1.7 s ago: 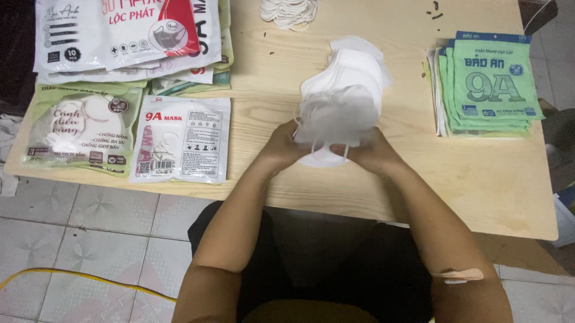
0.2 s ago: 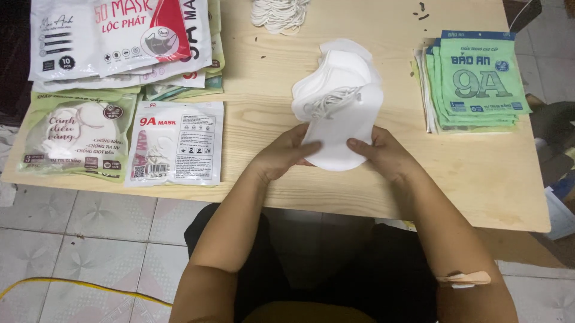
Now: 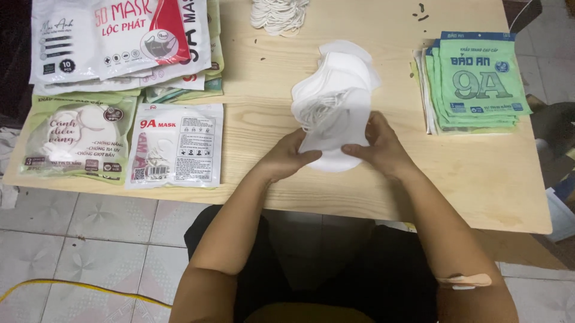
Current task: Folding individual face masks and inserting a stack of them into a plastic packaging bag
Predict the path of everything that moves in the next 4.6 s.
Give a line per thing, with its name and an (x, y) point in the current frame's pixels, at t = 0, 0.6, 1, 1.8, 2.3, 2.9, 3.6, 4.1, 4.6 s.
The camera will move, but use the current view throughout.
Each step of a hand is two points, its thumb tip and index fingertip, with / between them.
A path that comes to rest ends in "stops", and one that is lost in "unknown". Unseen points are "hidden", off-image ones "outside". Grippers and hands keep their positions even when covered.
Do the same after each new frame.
stack of white face masks: (336, 130) (343, 140) (272, 86) (249, 78) (248, 77) (340, 130) (416, 125) (413, 141) (405, 165)
green Bao An plastic bag: (481, 77) (481, 77) (483, 77) (475, 79) (331, 174) (302, 183) (304, 176) (297, 169) (284, 154)
left hand: (320, 152)/(320, 128) (317, 166)/(322, 133) (283, 109)/(282, 98) (260, 105)/(259, 87) (263, 107)/(262, 103) (334, 145)/(317, 118) (355, 187)/(345, 153) (353, 182)/(341, 151) (316, 175)/(329, 154)
right hand: (342, 150)/(354, 120) (353, 153)/(352, 132) (442, 118)/(455, 99) (452, 105)/(455, 113) (312, 118)/(311, 114) (349, 141)/(353, 130) (429, 143)/(437, 122) (430, 154)/(430, 129) (422, 171)/(414, 145)

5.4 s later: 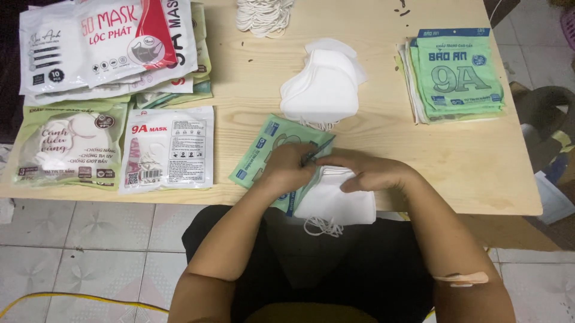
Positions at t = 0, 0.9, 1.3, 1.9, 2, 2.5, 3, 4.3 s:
stack of white face masks: (337, 197) (349, 186) (346, 168) (325, 171) (326, 166) hidden hidden hidden
green Bao An plastic bag: (281, 161) (282, 157) (282, 151) (275, 155) (277, 153) (286, 159) (294, 183) (340, 148)
left hand: (312, 160)/(318, 148) (307, 157)/(312, 141) (310, 160)/(311, 140) (313, 150)/(310, 131) (307, 145)/(305, 127) (330, 162)/(332, 136) (322, 167)/(315, 136) (296, 127)/(293, 127)
right hand: (343, 189)/(315, 162) (357, 180)/(340, 157) (357, 161)/(349, 146) (319, 165)/(329, 141) (329, 169)/(332, 143) (319, 169)/(319, 160) (325, 177)/(318, 171) (369, 122)/(371, 114)

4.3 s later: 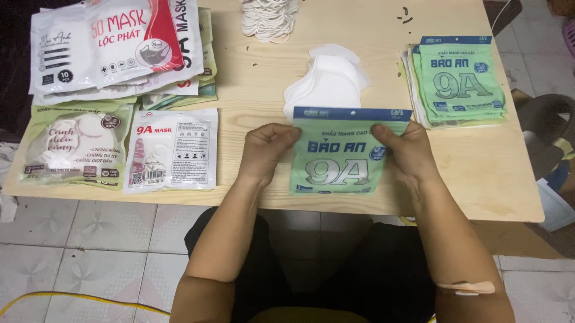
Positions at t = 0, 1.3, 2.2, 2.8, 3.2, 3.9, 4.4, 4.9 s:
green Bao An plastic bag: (343, 151) (346, 113) (331, 136) (331, 140) (341, 118) (239, 116) (168, 145) (168, 145)
white face mask: hidden hidden hidden hidden hidden hidden (359, 97) (325, 99)
left hand: (300, 130)/(297, 130) (321, 155)/(295, 120) (297, 131)/(296, 109) (320, 153)/(315, 124) (324, 107)/(290, 77) (393, 149)/(396, 130) (355, 133)/(354, 111) (273, 114)/(262, 94)
right hand: (372, 126)/(374, 118) (353, 130)/(364, 106) (372, 107)/(367, 104) (365, 114)/(363, 112) (360, 141)/(365, 124) (263, 128)/(264, 120) (302, 129)/(305, 122) (348, 110)/(364, 85)

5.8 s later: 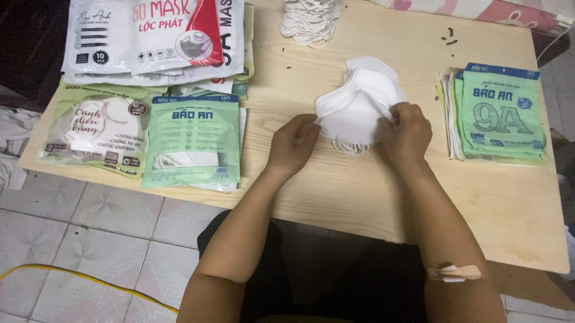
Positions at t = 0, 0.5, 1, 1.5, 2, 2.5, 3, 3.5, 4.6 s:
white face mask: (354, 119) (336, 150) (323, 150) (322, 136) (329, 131) hidden hidden hidden hidden
white face mask: hidden hidden (358, 115) (367, 118) (351, 162) (338, 159) (333, 169) (340, 164) (330, 152)
left hand: (315, 129)/(316, 118) (326, 133)/(318, 115) (314, 130)/(324, 127) (305, 124)/(310, 119) (311, 123)/(319, 118) (319, 132)/(333, 131) (331, 141)/(339, 141) (327, 141)/(335, 140) (322, 133)/(327, 130)
right hand: (385, 122)/(393, 115) (360, 137)/(365, 125) (372, 119)/(390, 96) (386, 111)/(396, 101) (374, 149)/(378, 129) (359, 140)/(363, 130) (345, 145)/(341, 138) (354, 153)/(353, 143) (373, 118)/(384, 99)

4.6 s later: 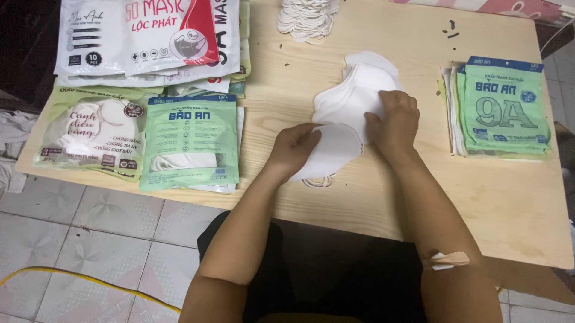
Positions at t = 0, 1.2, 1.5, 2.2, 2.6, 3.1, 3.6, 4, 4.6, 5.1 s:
white face mask: (355, 109) (334, 162) (326, 153) (322, 145) hidden hidden hidden hidden hidden hidden
white face mask: hidden hidden (352, 104) (371, 108) (344, 157) (328, 161) (326, 146) (320, 145) hidden hidden
white face mask: hidden hidden hidden hidden hidden hidden (356, 103) (357, 106) (348, 150) (331, 157)
left hand: (321, 132)/(326, 128) (326, 132)/(330, 130) (321, 131)/(324, 129) (308, 125)/(313, 122) (315, 128)/(322, 126) (322, 132)/(325, 128) (312, 128)/(317, 122) (308, 126)/(313, 120) (310, 125)/(317, 122) (320, 130)/(324, 127)
right hand: (372, 115)/(383, 96) (348, 139)/(347, 133) (361, 116)/(362, 111) (413, 90)/(414, 90) (355, 127)/(360, 119) (339, 132)/(344, 126) (368, 119)/(387, 92) (376, 112)/(382, 99) (369, 123)/(373, 115) (345, 132)/(348, 126)

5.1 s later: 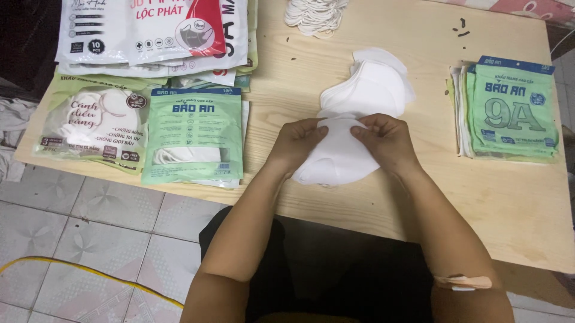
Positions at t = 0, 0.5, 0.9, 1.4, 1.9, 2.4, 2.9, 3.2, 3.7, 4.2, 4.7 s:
white face mask: (336, 154) (331, 145) (327, 142) (318, 133) hidden hidden hidden hidden hidden hidden hidden
white face mask: hidden (362, 100) (369, 107) (390, 132) (342, 151) (333, 149) (340, 155) (336, 157) (331, 145) (325, 141) hidden
white face mask: hidden hidden hidden hidden hidden hidden hidden hidden (367, 93) (375, 94) (357, 142)
left hand: (326, 126)/(330, 124) (319, 124)/(322, 120) (317, 123)/(320, 118) (305, 119)/(314, 111) (321, 126)/(327, 124) (323, 127)/(327, 123) (326, 129)/(330, 126) (326, 128)/(333, 126) (321, 127)/(321, 119) (310, 122)/(313, 113) (318, 123)/(320, 116)
right hand: (352, 130)/(355, 124) (377, 117)/(394, 94) (389, 100)/(398, 95) (430, 109)/(442, 103) (367, 132)/(369, 124) (365, 128)/(367, 119) (361, 136)/(365, 128) (356, 136)/(360, 130) (381, 108)/(410, 83) (405, 87)/(413, 84) (388, 115)/(394, 104)

